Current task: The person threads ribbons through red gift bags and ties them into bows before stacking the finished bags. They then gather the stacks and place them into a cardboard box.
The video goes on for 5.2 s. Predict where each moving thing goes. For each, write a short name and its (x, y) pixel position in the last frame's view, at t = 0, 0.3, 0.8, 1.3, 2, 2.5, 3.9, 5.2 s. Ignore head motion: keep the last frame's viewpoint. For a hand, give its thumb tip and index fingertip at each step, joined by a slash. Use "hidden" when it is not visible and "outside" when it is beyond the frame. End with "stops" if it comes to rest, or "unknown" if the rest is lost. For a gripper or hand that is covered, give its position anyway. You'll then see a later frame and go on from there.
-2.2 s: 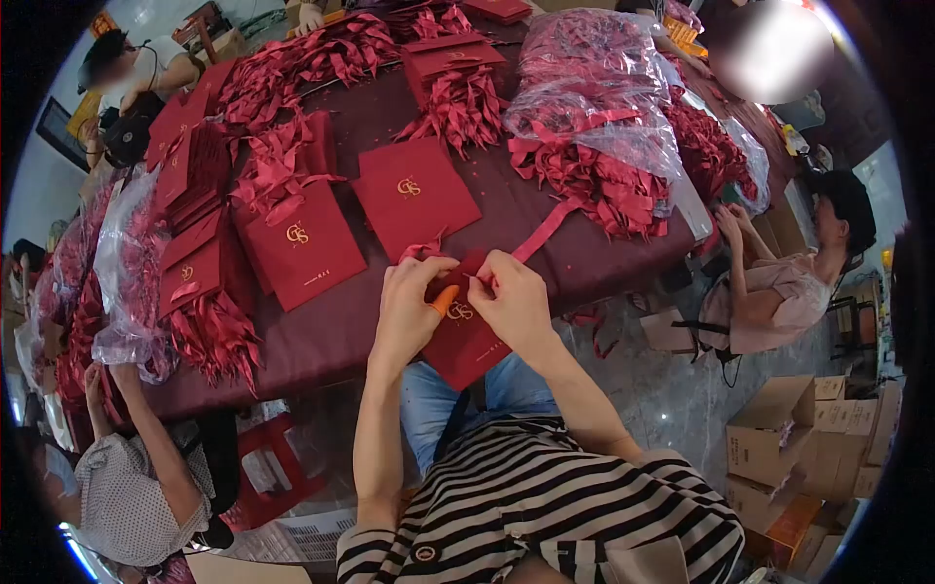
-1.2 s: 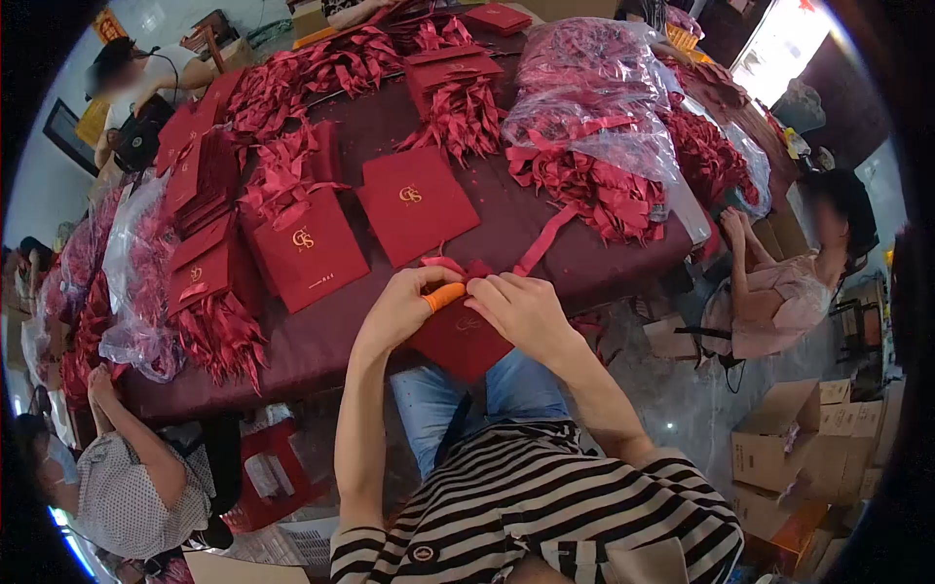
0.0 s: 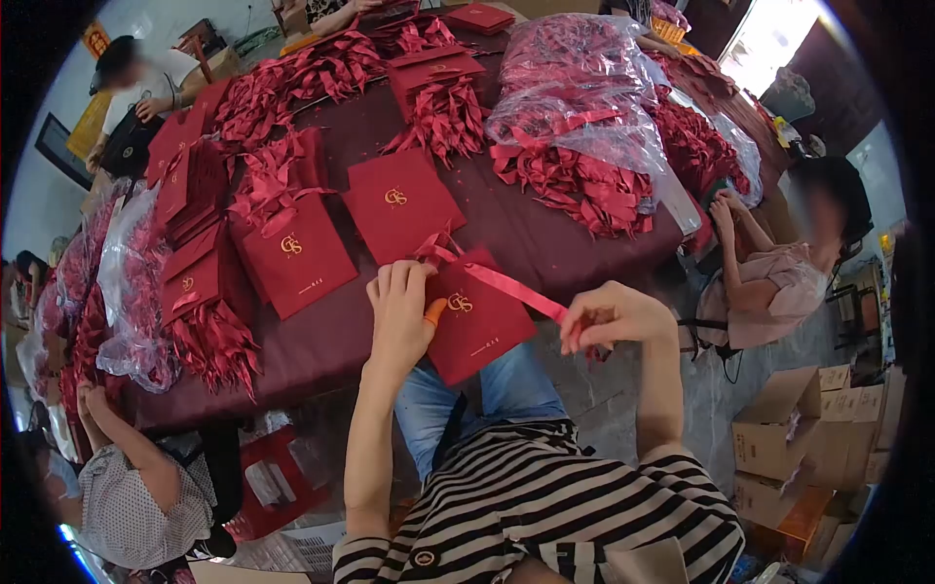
red gift bag with gold logo: (470, 318) (467, 314) (463, 307) (466, 303) (468, 305) (476, 289) (480, 310) (480, 306)
red satin ribbon: (519, 292) (534, 292) (468, 265) (473, 262) (475, 264) (481, 267) (488, 263) (482, 291)
left hand: (438, 302)/(434, 267) (437, 307)/(424, 276) (431, 304)/(416, 274) (425, 310)/(413, 282) (421, 313)/(418, 283) (406, 286)/(413, 279) (426, 257)/(427, 249) (443, 282)/(411, 235)
right hand: (580, 344)/(561, 337) (608, 343)/(590, 318) (462, 280)/(458, 275) (441, 301)/(446, 296) (428, 296)/(436, 294) (436, 307)/(439, 290) (451, 307)/(469, 289) (474, 234)/(470, 240)

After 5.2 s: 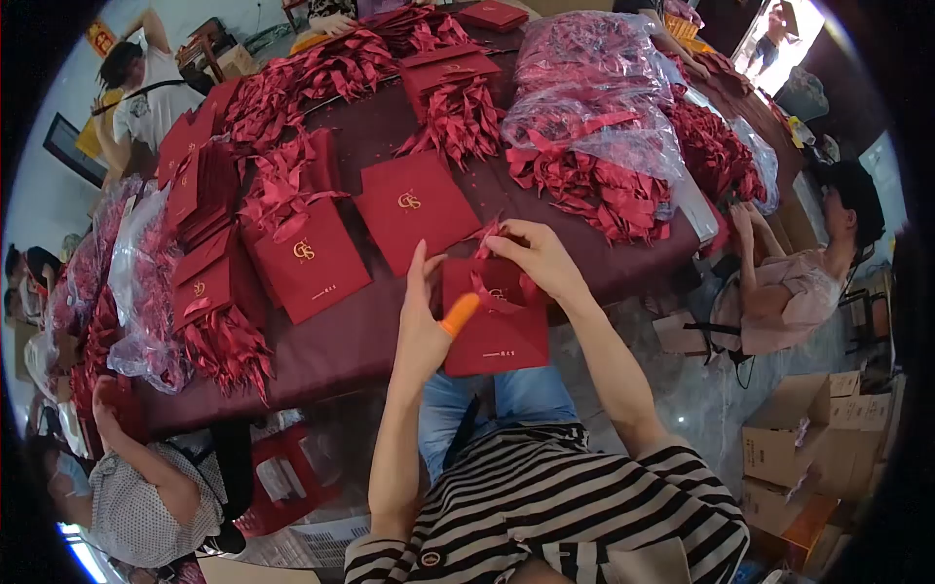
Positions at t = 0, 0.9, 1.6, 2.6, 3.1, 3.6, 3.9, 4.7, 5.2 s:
red gift bag with gold logo: (495, 314) (304, 269) (299, 280) stops
red gift bag with gold logo: (418, 209) (418, 209) (417, 210) (460, 301) (465, 308) (469, 309) (467, 310) (463, 307) (477, 307)
red satin ribbon: (497, 299) (280, 236) (279, 247) stops
red satin ribbon: hidden hidden (558, 221) (526, 231) (520, 232) (529, 232) (528, 232) (540, 237) (479, 257)
left hand: (457, 291)/(426, 242) (275, 272)/(236, 231) (412, 204)/(374, 173) (447, 267)/(443, 249) (446, 270)/(442, 252) (449, 275)/(449, 261) (449, 280)/(454, 265) (422, 235)/(428, 233) (449, 295)/(436, 263)
right hand: (490, 241)/(485, 247) (578, 198)/(573, 189) (552, 235)/(555, 230) (486, 254)/(488, 247) (472, 262)/(480, 256) (469, 259)/(478, 251) (473, 260)/(470, 247) (469, 266)/(461, 243) (498, 261)/(483, 236)

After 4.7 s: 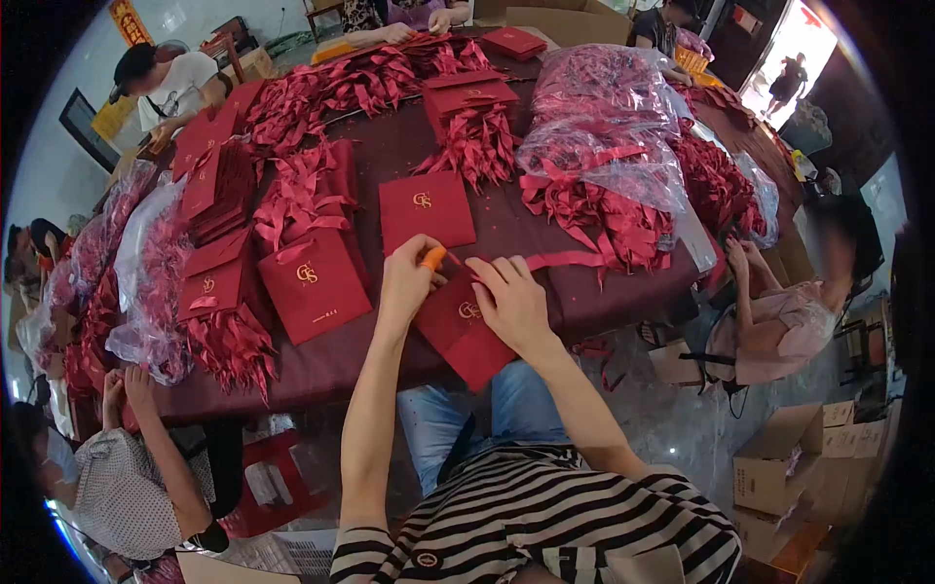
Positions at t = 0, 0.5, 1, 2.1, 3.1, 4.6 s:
red gift bag with gold logo: (470, 324) (484, 324) (487, 326) (475, 311) (490, 308) (493, 317)
red satin ribbon: (548, 261) (489, 277) (517, 309) (479, 272) (504, 270) (509, 285)
left hand: (435, 252)/(441, 250) (457, 312)/(448, 280) (464, 311)/(452, 280) (435, 325)/(422, 292) (447, 317)/(441, 288) (451, 307)/(456, 307)
right hand: (480, 285)/(473, 262) (508, 282)/(495, 257) (560, 345)/(542, 340) (451, 313)/(454, 308) (458, 307)/(464, 305) (456, 321)/(463, 302)

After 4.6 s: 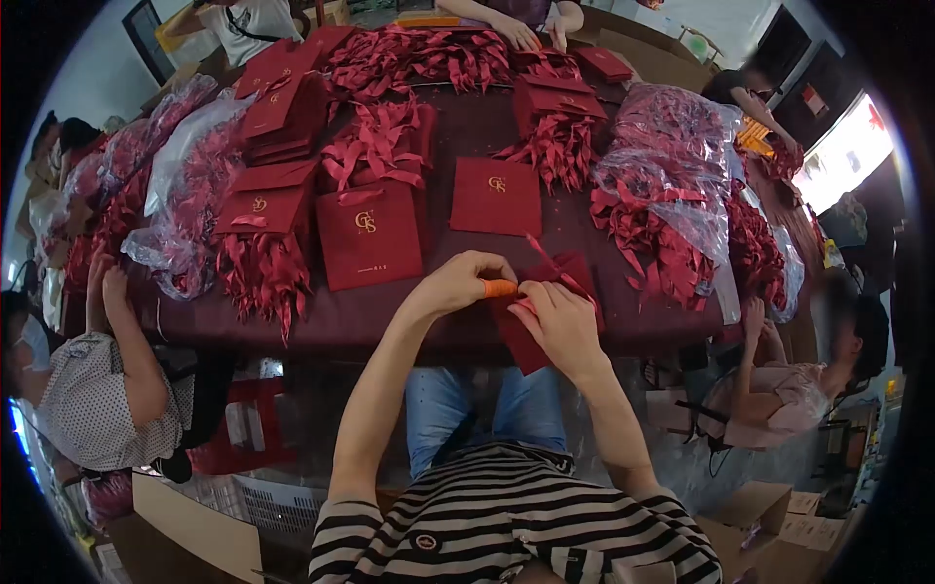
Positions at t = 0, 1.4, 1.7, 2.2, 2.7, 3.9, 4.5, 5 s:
red gift bag with gold logo: (544, 312) (558, 339) (558, 335) (523, 327) (526, 290) (518, 314) stops
red satin ribbon: (570, 285) (560, 325) (571, 326) (533, 275) (572, 247) (540, 238) stops
red satin ribbon: hidden hidden hidden hidden (644, 266) (615, 274) stops
left hand: (508, 292)/(512, 293) (542, 268)/(556, 239) (544, 325)/(532, 251) (507, 304)/(491, 230) (563, 285)/(568, 245) (515, 270)/(516, 252) (516, 269)/(522, 254) (518, 270)/(528, 256)
right hand: (513, 306)/(524, 290) (548, 270)/(538, 264) (571, 262)/(561, 256) (627, 242)/(621, 223) (630, 281)/(635, 273) (540, 276)/(545, 273) stops

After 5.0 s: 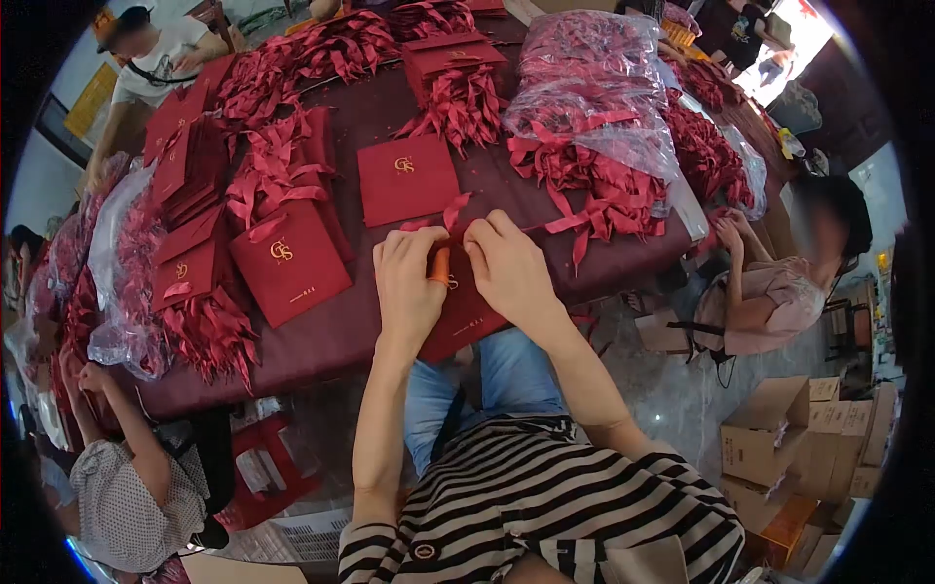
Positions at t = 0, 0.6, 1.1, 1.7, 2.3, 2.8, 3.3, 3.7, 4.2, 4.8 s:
red satin ribbon: (450, 213) (456, 216) (458, 219) (456, 225) (449, 217) (440, 230) (430, 236) (417, 239) stops
red satin ribbon: (555, 225) (552, 222) (554, 218) (558, 228) (552, 230) (546, 235) (520, 251) (525, 277) (471, 284) (478, 258)
left hand: (441, 252)/(445, 235) (445, 257)/(449, 244) (450, 268)/(451, 248) (445, 256)/(449, 251) (460, 253)/(459, 252) (390, 211)/(367, 187) (441, 297)/(422, 262) (434, 296)/(413, 261) (427, 299)/(404, 269) (417, 304)/(405, 274)
right hand: (470, 248)/(474, 243) (466, 252)/(469, 246) (477, 259)/(472, 246) (476, 264)/(472, 249) (476, 260)/(471, 243) (475, 260)/(473, 230) (567, 235)/(556, 219) (581, 289)/(559, 280) (460, 309)/(461, 301) (435, 293)/(441, 289)

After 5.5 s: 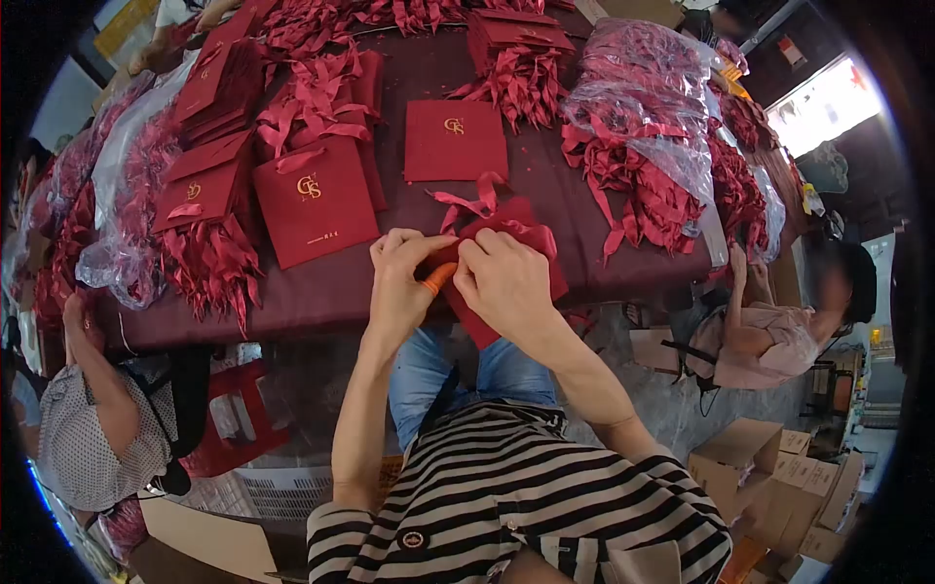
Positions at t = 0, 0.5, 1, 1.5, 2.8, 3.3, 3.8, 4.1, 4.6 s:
red gift bag with gold logo: (497, 273) (503, 280) (520, 264) (520, 279) (520, 308) (340, 227) (316, 215) (325, 215) (325, 215)
red gift bag with gold logo: (454, 140) (454, 140) (454, 140) (454, 140) (454, 140) (454, 140) (454, 140) (452, 141) (479, 228)
red satin ribbon: (473, 201) (490, 207) (492, 209) (513, 210) (545, 234) (350, 138) hidden hidden hidden
red satin ribbon: (532, 234) (551, 242) (556, 246) (509, 238) (515, 223) (346, 175) (307, 174) stops
red satin ribbon: hidden hidden hidden hidden (610, 208) (610, 208) (596, 204) (581, 191) (578, 202)
left hand: (451, 270)/(450, 240) (468, 272)/(474, 239) (470, 273)/(474, 267) (429, 216)/(432, 204) (482, 291)/(477, 201) (318, 189)/(282, 117) (384, 194)/(367, 153) (401, 173)/(395, 147) (484, 184)/(480, 154)
right hand: (462, 260)/(470, 259) (480, 261)/(491, 239) (482, 286)/(495, 269) (487, 273)/(506, 250) (533, 175)/(524, 176) (628, 253)/(615, 236) (575, 251)/(575, 240) (491, 165)/(482, 138) (513, 237)/(509, 222)

